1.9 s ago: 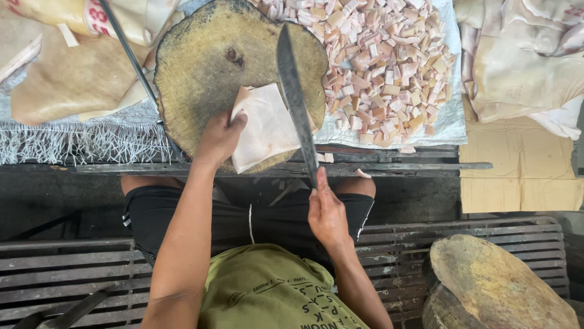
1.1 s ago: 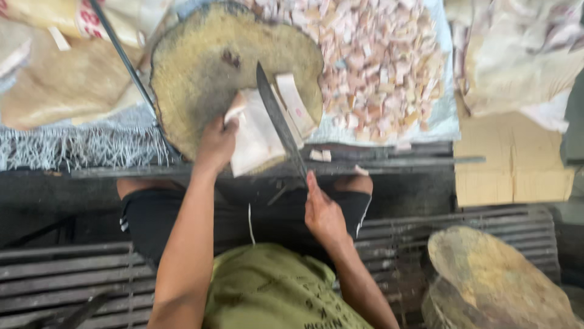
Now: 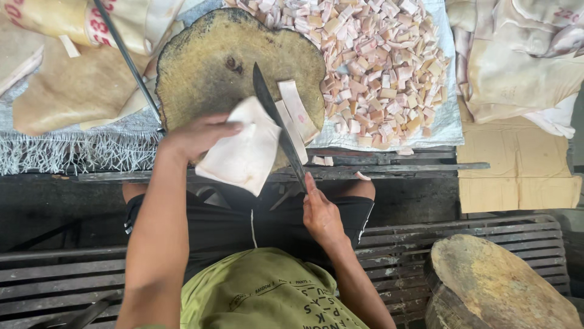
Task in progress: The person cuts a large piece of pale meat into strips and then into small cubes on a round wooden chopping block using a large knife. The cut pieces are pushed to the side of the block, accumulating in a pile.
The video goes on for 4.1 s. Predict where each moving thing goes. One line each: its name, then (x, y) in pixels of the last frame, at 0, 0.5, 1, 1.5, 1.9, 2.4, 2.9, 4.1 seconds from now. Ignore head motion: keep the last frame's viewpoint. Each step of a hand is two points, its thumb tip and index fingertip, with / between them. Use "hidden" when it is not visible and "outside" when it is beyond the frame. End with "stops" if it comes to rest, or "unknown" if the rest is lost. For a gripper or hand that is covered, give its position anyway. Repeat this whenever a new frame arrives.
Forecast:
large machete knife: (283, 135) (295, 118) (310, 104) (291, 121) (420, 95) (292, 128) (274, 132) (344, 131)
pale pork skin slab: (241, 146) (255, 147) (255, 148) (251, 150) (256, 144) (255, 140) (256, 139) hidden
left hand: (239, 129)/(232, 123) (241, 127)/(232, 112) (225, 137)/(215, 130) (229, 131)/(224, 129) (230, 125)/(228, 123) (236, 118)/(235, 115) (229, 123)/(223, 117) (262, 146)/(319, 113)
right hand: (307, 200)/(310, 173) (314, 200)/(321, 176) (327, 199)/(339, 171) (313, 192)/(316, 161) (362, 203)/(394, 190) (312, 194)/(318, 166) (305, 199)/(308, 171) (338, 186)/(351, 162)

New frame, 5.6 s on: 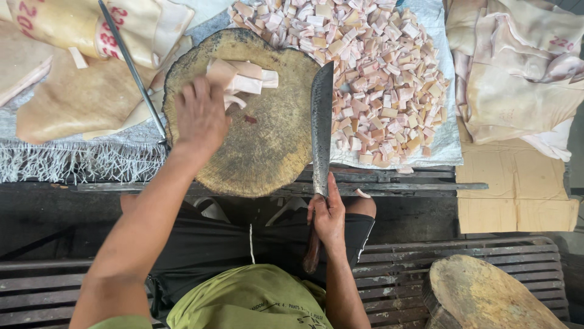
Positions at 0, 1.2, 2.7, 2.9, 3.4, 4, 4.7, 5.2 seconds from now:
large machete knife: (321, 144) (290, 151) (286, 154) (309, 136) (297, 148) (302, 148) (341, 144) (336, 143)
pale pork skin strip: hidden (266, 166) (276, 163) (274, 164) (274, 164) (280, 160) hidden hidden
wide pork skin strip: (217, 78) (213, 87) (213, 87) (213, 87) (213, 87) (213, 87) (221, 88) (246, 127)
left hand: (225, 119)/(212, 88) (247, 165)/(247, 155) (262, 162)/(263, 156) (262, 162)/(262, 155) (263, 161)/(264, 156) (249, 157)/(246, 145) (213, 105)/(206, 97) (240, 113)/(243, 98)
right hand: (319, 199)/(331, 171) (310, 217)/(315, 189) (314, 225)/(319, 196) (328, 220)/(337, 195) (319, 222)/(326, 198) (317, 229)/(327, 202) (344, 204)/(352, 180) (335, 208)/(343, 183)

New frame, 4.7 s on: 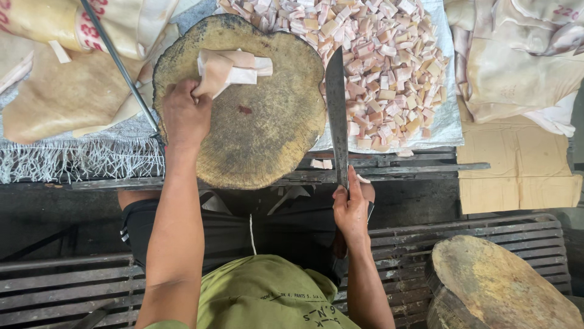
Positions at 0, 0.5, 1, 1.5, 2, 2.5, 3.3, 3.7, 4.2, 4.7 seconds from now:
large machete knife: (339, 130) (333, 128) (314, 126) (308, 132) (311, 124) (333, 119) (296, 139) (280, 156) (291, 154) (339, 139)
wide pork skin strip: (212, 77) (240, 117) (267, 154) (262, 154) (263, 156) (270, 152) (269, 156) (267, 159) hidden hidden
narrow pork skin strip: hidden hidden (270, 126) (225, 79) (223, 83) (223, 83) (223, 83) (223, 83) (226, 78) (247, 98)
left hand: (205, 95)/(197, 87) (233, 102)/(235, 87) (263, 175)/(259, 144) (239, 108)/(223, 91) (238, 176)/(245, 157) (237, 164)/(251, 158) (246, 162)/(258, 157) (252, 161)/(256, 158) (229, 104)/(212, 81) (243, 116)/(240, 102)
right hand: (344, 190)/(351, 166) (335, 195)/(343, 169) (327, 204)/(335, 175) (319, 202)/(327, 174) (322, 210)/(330, 188) (329, 212)/(341, 191) (322, 215)/(327, 190) (309, 222)/(311, 196) (325, 215)/(326, 190) (341, 199)/(350, 175)

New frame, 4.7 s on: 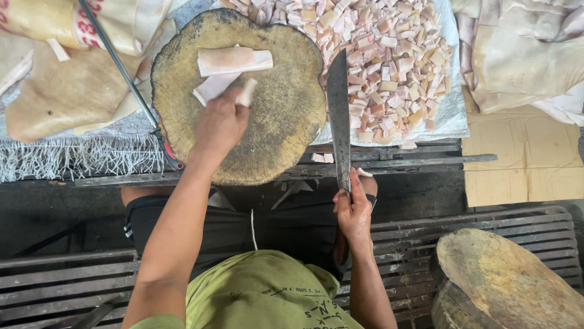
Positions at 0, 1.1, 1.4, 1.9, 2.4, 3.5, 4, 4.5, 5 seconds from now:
large machete knife: (340, 133) (337, 111) (287, 143) (283, 147) (285, 145) (317, 127) (332, 125) (355, 115) (361, 115)
narrow pork skin strip: (246, 92) (280, 149) (276, 151) (280, 149) (281, 149) hidden hidden hidden hidden
tan pork skin strip: (225, 59) (225, 59) (225, 59) (225, 59) (225, 59) (246, 65) (266, 82) (284, 149) (280, 147)
long pork skin strip: (253, 61) (253, 61) (253, 61) (253, 61) (253, 61) (265, 60) (250, 68) stops
long pork skin strip: (214, 86) (214, 86) (214, 86) (214, 86) (214, 86) (248, 97) (246, 96) stops
left hand: (243, 111)/(239, 97) (261, 151)/(262, 144) (263, 151)/(263, 147) (270, 147)/(264, 145) (230, 130)/(221, 117) (247, 86)/(230, 59) (262, 96)/(266, 90) (266, 164)/(271, 147) (248, 169)/(265, 153)
right hand: (344, 193)/(352, 169) (340, 207)/(354, 183) (317, 207)/(317, 181) (315, 213)/(315, 185) (319, 229)/(322, 202) (328, 191)/(334, 165) (334, 192)/(344, 165) (345, 208)/(356, 190) (346, 210)/(358, 193)

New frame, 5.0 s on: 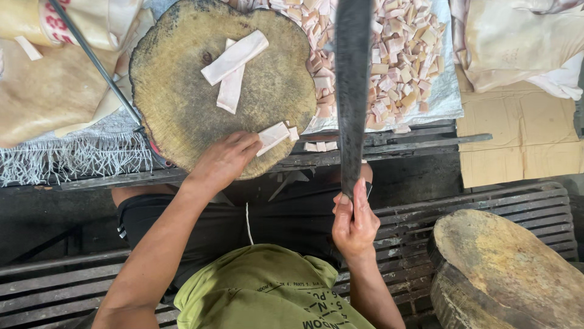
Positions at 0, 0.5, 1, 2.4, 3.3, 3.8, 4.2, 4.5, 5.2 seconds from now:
large machete knife: (352, 101) (337, 104) (326, 111) (335, 119) (309, 126) (310, 112) (294, 123) (335, 100) (288, 127)
long pork skin strip: (235, 58) (235, 58) (235, 58) (214, 53) (272, 144) (266, 146) stops
long pork skin strip: (230, 86) (230, 86) (230, 86) (227, 77) (257, 88) (201, 59) (199, 66) stops
left hand: (241, 162)/(257, 145) (250, 151)/(262, 140) (254, 144)/(254, 136) (215, 56)/(217, 47) (253, 139)/(248, 126) (195, 60)/(171, 35) (246, 171)/(250, 152) (231, 173)/(239, 159) (239, 160)/(248, 152)
right hand: (342, 198)/(352, 180) (335, 201)/(348, 180) (326, 206)/(337, 182) (344, 183)/(349, 157) (326, 195)/(332, 168) (328, 193)/(336, 168) (322, 196)/(324, 170) (331, 201)/(343, 178) (319, 200)/(320, 175)

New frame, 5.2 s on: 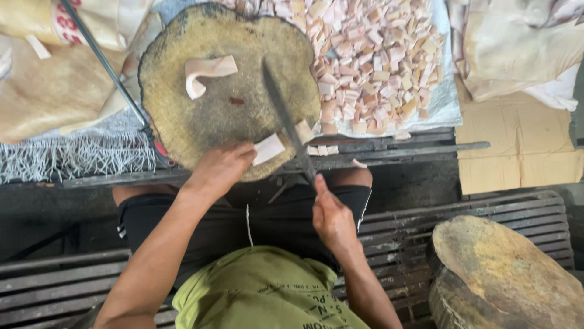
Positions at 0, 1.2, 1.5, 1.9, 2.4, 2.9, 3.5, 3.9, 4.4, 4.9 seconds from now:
large machete knife: (290, 130) (292, 141) (292, 140) (344, 107) (338, 101) (328, 110) (317, 110) (331, 106) (326, 112) (291, 132)
long pork skin strip: (204, 69) (204, 69) (201, 66) (260, 101) (269, 141) (263, 142) (267, 143) stops
left hand: (240, 161)/(250, 154) (218, 118)/(212, 102) (195, 84)/(183, 65) (256, 102)/(261, 92) (254, 145)/(254, 134) (238, 142)/(238, 133) (249, 144)/(248, 136) (253, 143)/(249, 144) (252, 145)/(249, 142) (246, 145)/(242, 138)
right hand: (319, 203)/(320, 178) (319, 217)/(324, 190) (325, 200)/(327, 175) (349, 171)/(355, 145) (343, 195)/(356, 172) (336, 200)/(347, 177) (321, 207)/(332, 183) (332, 205)/(347, 185) (329, 211)/(343, 189) (321, 216)/(326, 189)

